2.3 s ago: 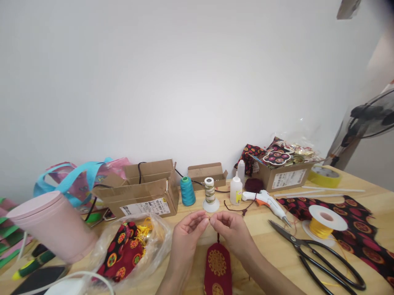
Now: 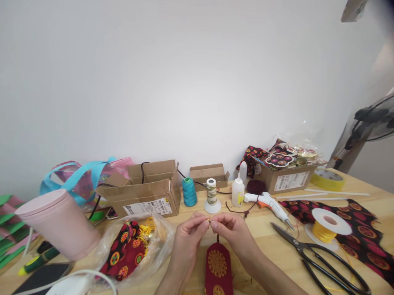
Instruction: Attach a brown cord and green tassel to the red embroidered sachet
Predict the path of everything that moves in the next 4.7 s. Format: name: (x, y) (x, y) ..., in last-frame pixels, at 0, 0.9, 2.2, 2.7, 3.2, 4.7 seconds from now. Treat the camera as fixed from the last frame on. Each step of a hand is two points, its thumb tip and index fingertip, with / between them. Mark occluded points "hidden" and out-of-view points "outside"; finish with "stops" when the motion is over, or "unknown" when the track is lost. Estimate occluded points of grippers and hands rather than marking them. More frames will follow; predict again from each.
small gold bead: (209, 220) (208, 220) (210, 223) hidden hidden (222, 236)
left hand: (209, 222)/(210, 219) (208, 222)/(209, 221) (207, 226)/(212, 229) (207, 226)/(210, 232) (208, 222)/(213, 225) (224, 230)/(229, 233)
right hand: (211, 222)/(210, 229) (212, 221)/(210, 228) (215, 221)/(211, 223) (214, 224)/(209, 226) (214, 222)/(209, 223) (225, 212)/(228, 223)

